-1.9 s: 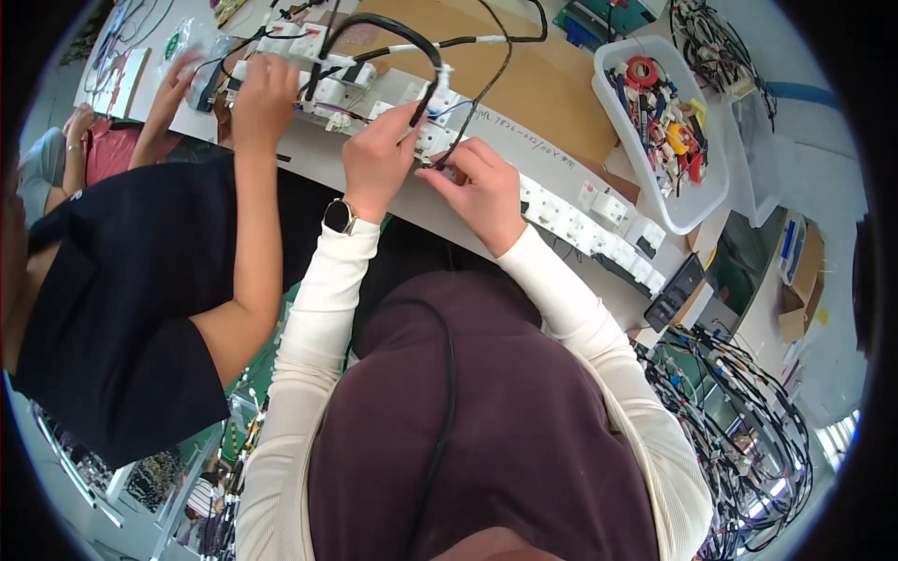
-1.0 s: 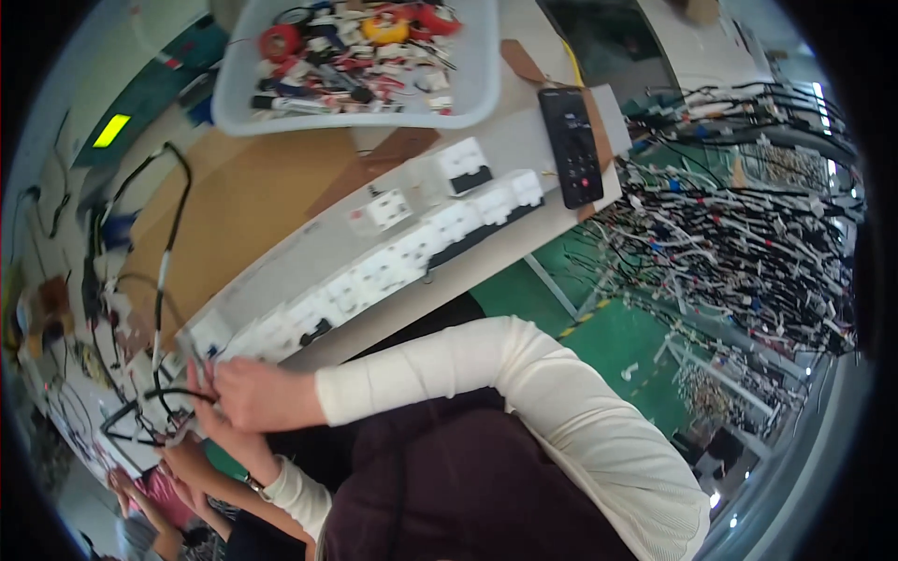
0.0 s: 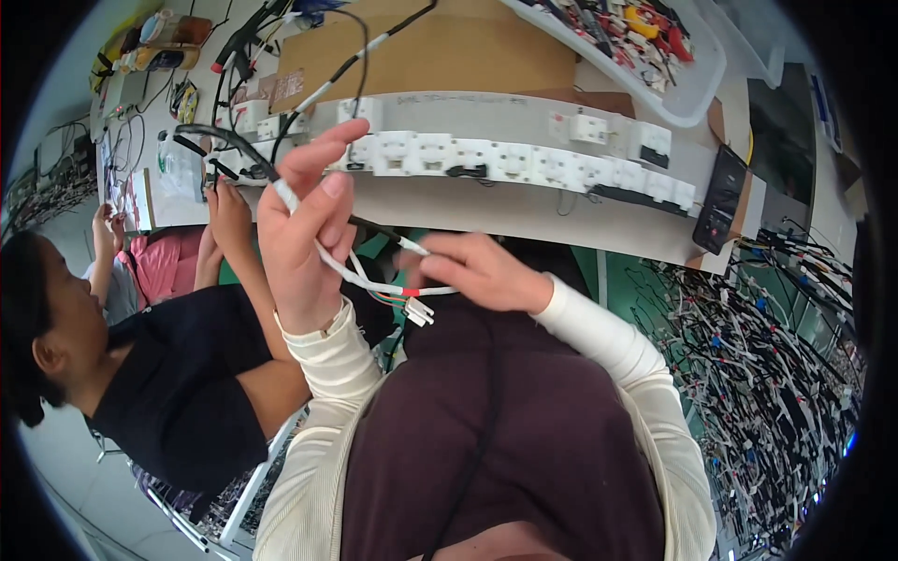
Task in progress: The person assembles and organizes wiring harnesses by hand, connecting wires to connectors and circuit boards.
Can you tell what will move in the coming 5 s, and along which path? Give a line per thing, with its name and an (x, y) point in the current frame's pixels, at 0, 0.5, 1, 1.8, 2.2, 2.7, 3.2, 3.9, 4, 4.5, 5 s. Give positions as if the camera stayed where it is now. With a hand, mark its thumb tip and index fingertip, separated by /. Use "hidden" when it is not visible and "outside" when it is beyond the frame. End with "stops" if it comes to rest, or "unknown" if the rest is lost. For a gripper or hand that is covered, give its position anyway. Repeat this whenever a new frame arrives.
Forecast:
black and white wiring harness with red tape bands: (286, 196) (493, 98) (359, 276) (362, 244) (351, 258) (368, 258) (395, 252) (395, 227) (395, 227) (413, 73) (452, 61)
left hand: (342, 176)/(350, 135) (568, 226)/(561, 214) (406, 192)/(398, 184) (417, 181)/(408, 172) (394, 180)/(375, 190) (386, 179)/(373, 186) (396, 179)/(391, 180) (381, 192)/(382, 195) (382, 190)/(385, 192) (573, 275)/(551, 241) (526, 208)/(542, 204)
right hand: (427, 262)/(419, 263) (594, 202)/(589, 237) (511, 297)/(515, 302) (496, 273)/(502, 279) (494, 277)/(502, 280) (506, 279)/(513, 283) (528, 274)/(536, 280) (549, 256)/(557, 269) (548, 259)/(556, 272) (529, 131)/(505, 159) (581, 235)/(568, 239)

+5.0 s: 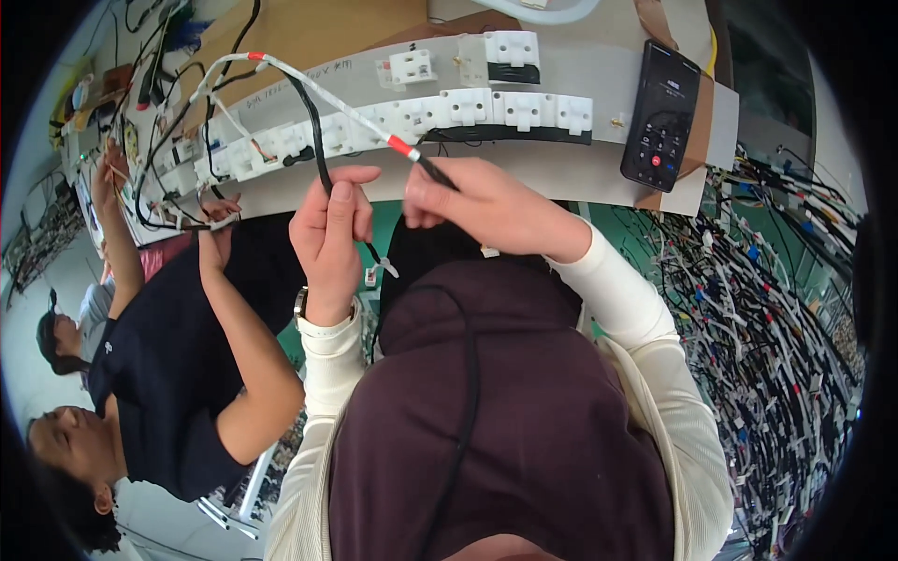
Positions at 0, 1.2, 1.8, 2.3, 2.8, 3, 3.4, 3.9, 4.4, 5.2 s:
black and white wiring harness with red tape bands: (208, 87) (259, 58) (232, 67) (223, 75) (240, 65) (274, 61) (259, 63) (234, 68) (245, 68) (249, 74)
left hand: (341, 183)/(370, 171) (257, 188)/(246, 185) (367, 173)/(352, 165) (361, 169)/(341, 166) (372, 218)/(376, 202) (381, 289)/(394, 279) (326, 338)/(338, 325) (367, 178)/(350, 169) (352, 173)/(340, 162) (341, 167)/(338, 147)
right hand: (412, 197)/(412, 202) (315, 208)/(316, 201) (423, 168)/(389, 160) (407, 181)/(386, 176) (414, 205)/(399, 202) (445, 233)/(433, 228) (413, 195)/(388, 188) (410, 170)/(390, 163) (405, 175)/(385, 163) (403, 144)/(379, 135)

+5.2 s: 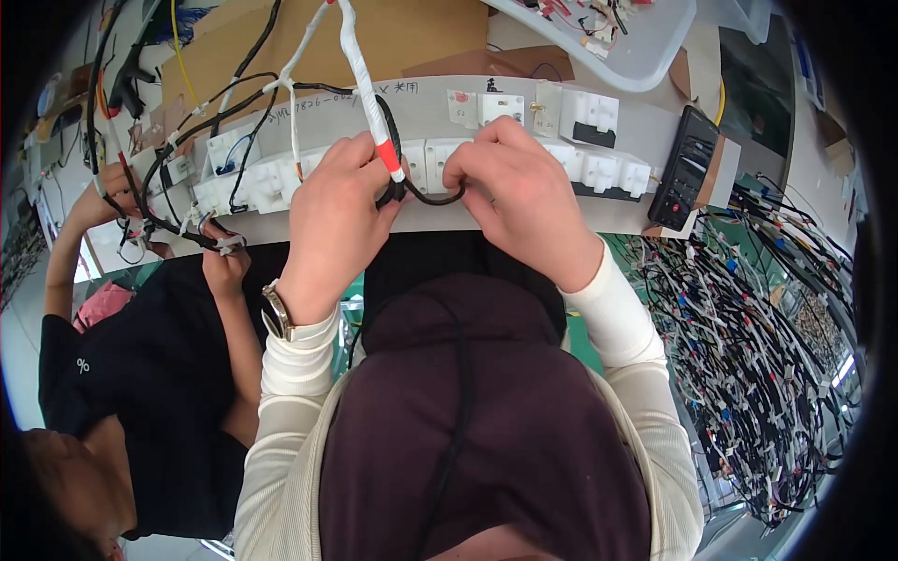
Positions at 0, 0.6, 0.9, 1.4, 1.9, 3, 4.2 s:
black and white wiring harness with red tape bands: (285, 79) (281, 87) (302, 65) (316, 104) (320, 220) (330, 93) (348, 71)
left hand: (391, 203)/(394, 182) (382, 186)/(357, 128) (388, 243)/(359, 261) (387, 289)/(399, 247) (406, 316)/(421, 285) (351, 257)/(366, 257) (284, 183)/(297, 188)
right hand: (474, 188)/(460, 180) (453, 174)/(456, 121) (456, 284)/(463, 249) (485, 280)/(474, 300) (498, 286)/(463, 274) (310, 222)/(292, 227) (366, 292)/(341, 271)

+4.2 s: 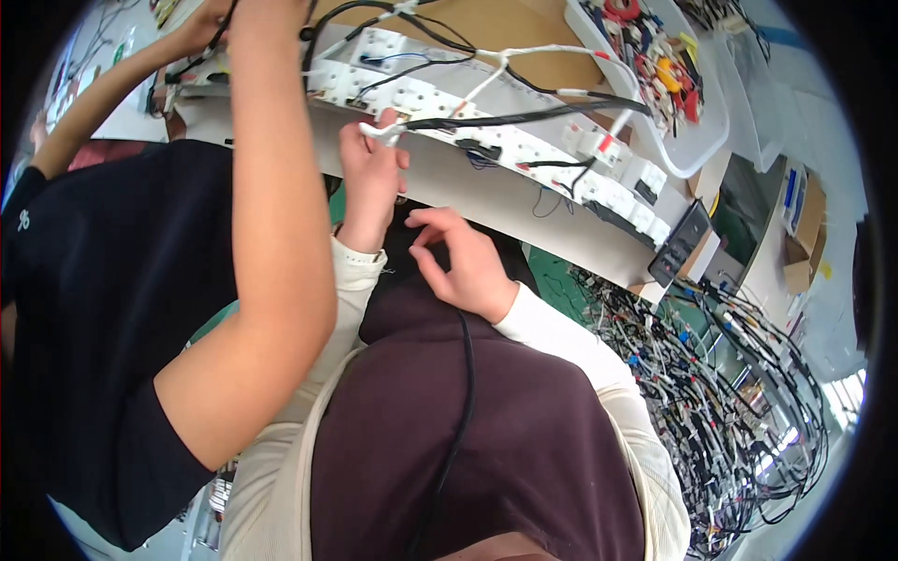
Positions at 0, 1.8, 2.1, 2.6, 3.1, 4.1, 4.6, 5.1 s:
black and white wiring harness with red tape bands: (502, 60) (420, 20) (440, 40) (455, 43) (352, 22) (338, 21) (566, 65) (624, 122)
left hand: (390, 112)/(384, 127) (342, 97)/(333, 98) (330, 125)/(325, 119) (360, 121)/(348, 118) (319, 115)/(314, 121) (352, 174)/(364, 171) (537, 285)/(530, 251) (634, 236)/(634, 244)
right hand: (418, 249)/(416, 215) (360, 124)/(367, 109) (362, 136)/(372, 118) (412, 194)/(443, 154) (502, 267)/(523, 255) (517, 285)/(521, 270) (574, 281)/(559, 292) (605, 304)/(586, 285)

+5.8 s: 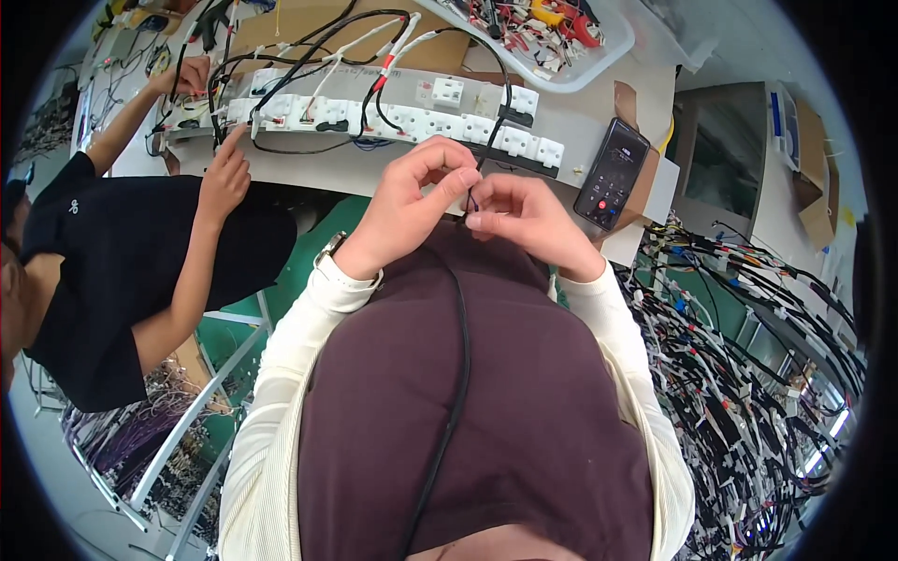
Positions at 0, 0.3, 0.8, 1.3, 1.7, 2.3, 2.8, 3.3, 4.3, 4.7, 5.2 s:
left hand: (472, 180)/(473, 180) (452, 195)/(452, 182) (449, 120)/(448, 109) (443, 105)/(439, 97) (444, 111)/(445, 101) (445, 103)/(439, 97) (437, 106)/(430, 68) (444, 234)/(450, 224) (434, 153)/(400, 113) (180, 82)/(212, 74) (311, 72)/(303, 59)
right hand: (472, 226)/(468, 220) (469, 203)/(471, 197) (479, 113)/(485, 103) (469, 99)/(473, 92) (462, 95)/(461, 87) (466, 115)/(450, 94) (489, 139)/(503, 99) (612, 215)/(633, 201) (516, 211)/(527, 192) (442, 115)/(431, 71) (320, 78)/(330, 52)

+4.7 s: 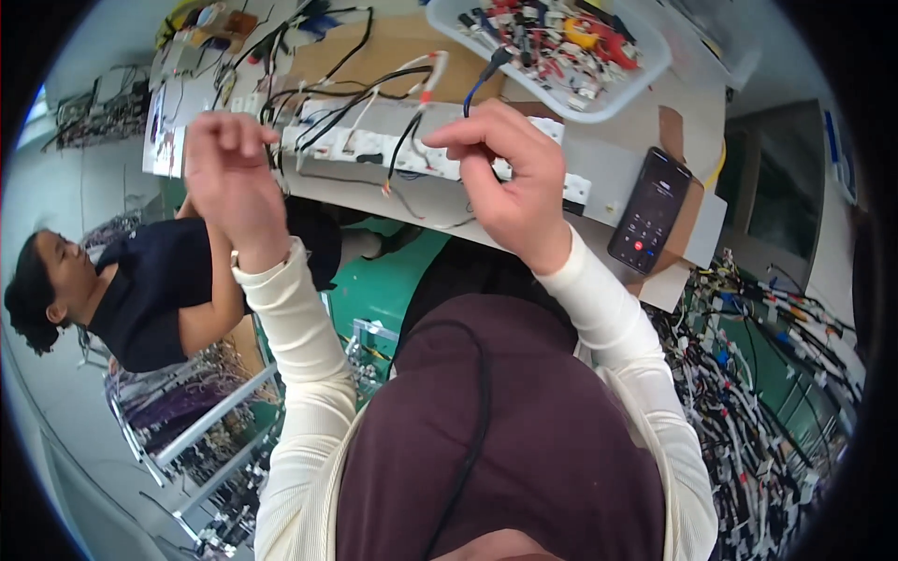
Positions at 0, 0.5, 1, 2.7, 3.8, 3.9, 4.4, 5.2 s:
black and white wiring harness with red tape bands: (373, 90) (372, 84) (274, 190) (316, 236) (603, 448) (577, 487) outside outside
left hand: (215, 128)/(241, 121) (352, 103)/(348, 89) (211, 157)/(238, 159) (313, 138)/(304, 141) (462, 363)/(469, 357) (503, 357)/(515, 348) (539, 493)/(548, 482) outside
right hand: (447, 153)/(430, 110) (340, 119)/(351, 92) (379, 279)/(362, 258) (385, 342)/(386, 326) (616, 509)/(598, 506) (581, 526)/(568, 519) outside outside

